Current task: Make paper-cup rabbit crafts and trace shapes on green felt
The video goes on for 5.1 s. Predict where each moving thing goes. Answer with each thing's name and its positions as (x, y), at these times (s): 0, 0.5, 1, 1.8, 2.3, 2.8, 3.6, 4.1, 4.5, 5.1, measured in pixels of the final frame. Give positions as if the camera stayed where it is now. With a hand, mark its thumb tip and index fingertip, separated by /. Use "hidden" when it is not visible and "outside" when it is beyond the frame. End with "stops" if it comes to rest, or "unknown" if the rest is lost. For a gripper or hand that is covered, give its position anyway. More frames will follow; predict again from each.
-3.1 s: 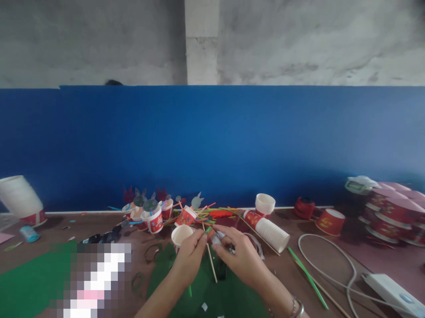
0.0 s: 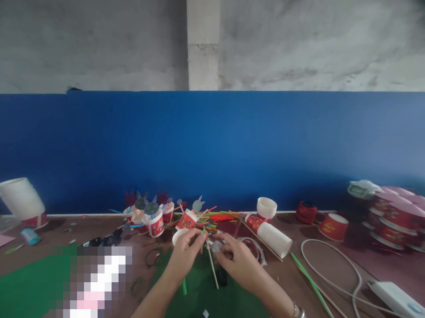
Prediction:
bundle of green and orange straws: (191, 261) (200, 266) (192, 274) (192, 263) (204, 250) (198, 246) (202, 253) stops
small roll of clear tape: (217, 246) (214, 246) (215, 245) (215, 250) (210, 263) (202, 259) (207, 272) (208, 274) (209, 276) (208, 269)
black-handled scissors: hidden hidden hidden hidden (228, 256) (243, 260) (234, 261) stops
left hand: (206, 234)/(205, 242) (220, 256)/(210, 255) (222, 257)/(214, 258) (208, 237)/(210, 246) (210, 250)/(210, 253) (201, 247)/(203, 248) (210, 254)/(208, 256) (214, 258)/(209, 260) (212, 257)/(208, 257) (211, 254)/(206, 257)
right hand: (217, 253)/(212, 239) (221, 260)/(208, 238) (215, 245)/(212, 231) (216, 254)/(213, 234) (232, 275)/(231, 259) (254, 267)/(238, 254) (242, 273)/(229, 266) (238, 275)/(227, 265) (239, 277)/(228, 267) (241, 279)/(230, 265)

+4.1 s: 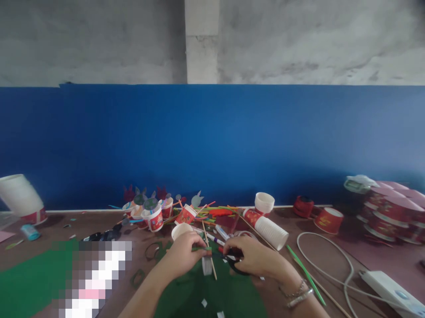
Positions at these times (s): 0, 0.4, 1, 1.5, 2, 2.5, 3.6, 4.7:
bundle of green and orange straws: (202, 250) (201, 249) (199, 248) (198, 237) (196, 263) (207, 262) (218, 269) (219, 253)
small roll of clear tape: (207, 266) (207, 267) (206, 261) (195, 265) stops
black-handled scissors: (230, 255) (231, 256) (233, 256) (234, 256) (233, 243) (229, 249) (232, 256) (232, 256)
left hand: (212, 251)/(208, 253) (210, 249)/(206, 250) (210, 247)/(205, 250) (204, 239)/(203, 240) (208, 233)/(206, 234) (212, 234)/(208, 239) (226, 254)/(219, 255) (211, 242)/(219, 247)
right hand: (236, 266)/(226, 258) (237, 268)/(226, 259) (238, 270)/(228, 257) (241, 269)/(229, 256) (239, 253)/(235, 242) (233, 248)/(232, 248) (217, 234)/(220, 239) (227, 224)/(227, 232)

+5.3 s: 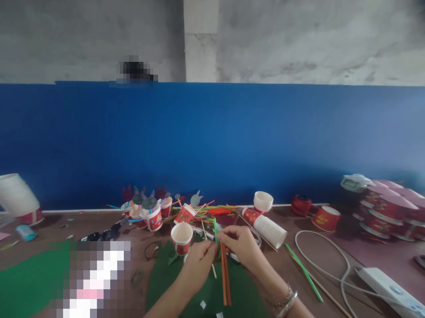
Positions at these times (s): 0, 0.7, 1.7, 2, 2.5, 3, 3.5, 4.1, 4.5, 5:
bundle of green and orange straws: (224, 265) (219, 259) (203, 250) (198, 244) (193, 239) (195, 240) (197, 239) (198, 239) (206, 240) (210, 242)
black-handled scissors: (232, 255) (232, 255) (232, 255) (230, 238) (212, 252) (210, 251) (208, 245) (213, 242) (233, 232) (230, 258)
left hand: (219, 243)/(219, 261) (222, 245)/(223, 252) (208, 231)/(207, 239) (203, 226)/(205, 233) (195, 223)/(196, 231) (197, 226)/(200, 233) (206, 230)/(208, 235) (206, 230)/(210, 235) (211, 233)/(210, 244) (214, 235)/(212, 245)
right hand: (217, 234)/(218, 241) (216, 239)/(216, 236) (240, 254)/(232, 239) (236, 245)/(229, 237) (207, 247)/(207, 254) (202, 247)/(203, 253) (206, 236)/(202, 244) (211, 231)/(209, 243) (232, 236)/(233, 232) (222, 241)/(222, 245)

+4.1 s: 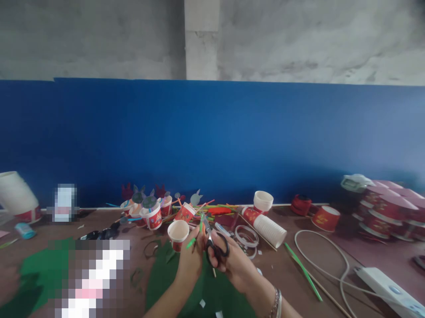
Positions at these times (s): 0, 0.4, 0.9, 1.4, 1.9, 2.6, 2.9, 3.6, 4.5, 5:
bundle of green and orange straws: (198, 238) (205, 240) (210, 241) (212, 253) (211, 244) (208, 238) (214, 242) (206, 241) (200, 236) (206, 245)
black-handled scissors: (213, 242) (233, 232) (230, 257) stops
left hand: (206, 230)/(210, 234) (211, 232)/(210, 244) (214, 234)/(212, 244) (216, 235)/(215, 244) (214, 233)/(213, 243) (210, 230)/(207, 241) (214, 244)/(208, 248) (212, 236)/(205, 244) (206, 228)/(201, 244) (210, 233)/(210, 245)
right hand: (211, 231)/(209, 242) (232, 235)/(233, 231) (222, 240)/(222, 244) (216, 236)/(217, 240) (226, 239)/(225, 240) (216, 228)/(217, 234) (223, 227)/(221, 232) (237, 228)/(230, 225) (216, 241)/(214, 245) (223, 223)/(213, 224)

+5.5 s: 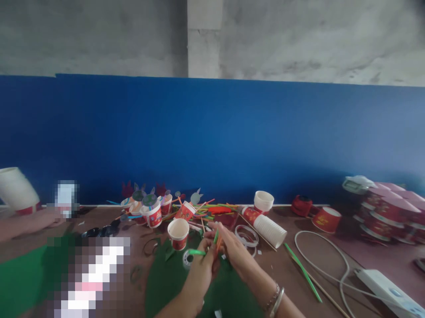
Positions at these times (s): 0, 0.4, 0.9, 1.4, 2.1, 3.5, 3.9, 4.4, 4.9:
bundle of green and orange straws: (212, 249) (213, 249) (213, 250) (217, 264) (210, 264) (184, 233) (193, 243) (197, 245) (198, 247)
small roll of clear tape: (189, 260) (189, 260) (189, 260) (189, 260) hidden (193, 255) (206, 233) (209, 230) (209, 237)
left hand: (219, 240)/(216, 248) (217, 236)/(214, 249) (221, 240)/(224, 255) (221, 242)/(229, 249) (222, 242)/(224, 251) (193, 216)/(193, 222) (198, 221)/(199, 227) (204, 227)/(203, 233) (207, 230)/(203, 237)
right hand: (219, 222)/(208, 224) (215, 229)/(215, 240) (217, 228)/(219, 242) unknown

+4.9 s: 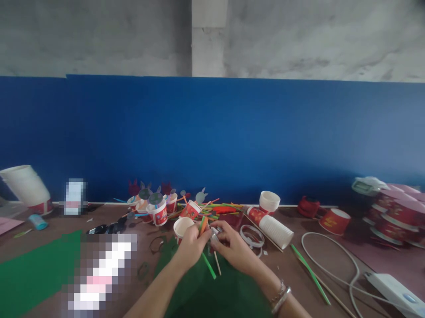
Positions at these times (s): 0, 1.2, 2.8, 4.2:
bundle of green and orange straws: (205, 246) (216, 257) (208, 262) (202, 254)
small roll of clear tape: (215, 236) (221, 234) (227, 252) (224, 240)
left hand: (214, 229)/(209, 236) (219, 233)/(222, 238) (225, 248)/(221, 264) (221, 237)/(214, 250)
right hand: (214, 241)/(211, 228) (219, 232)/(218, 240) (222, 227)/(214, 235) (222, 240)/(224, 236)

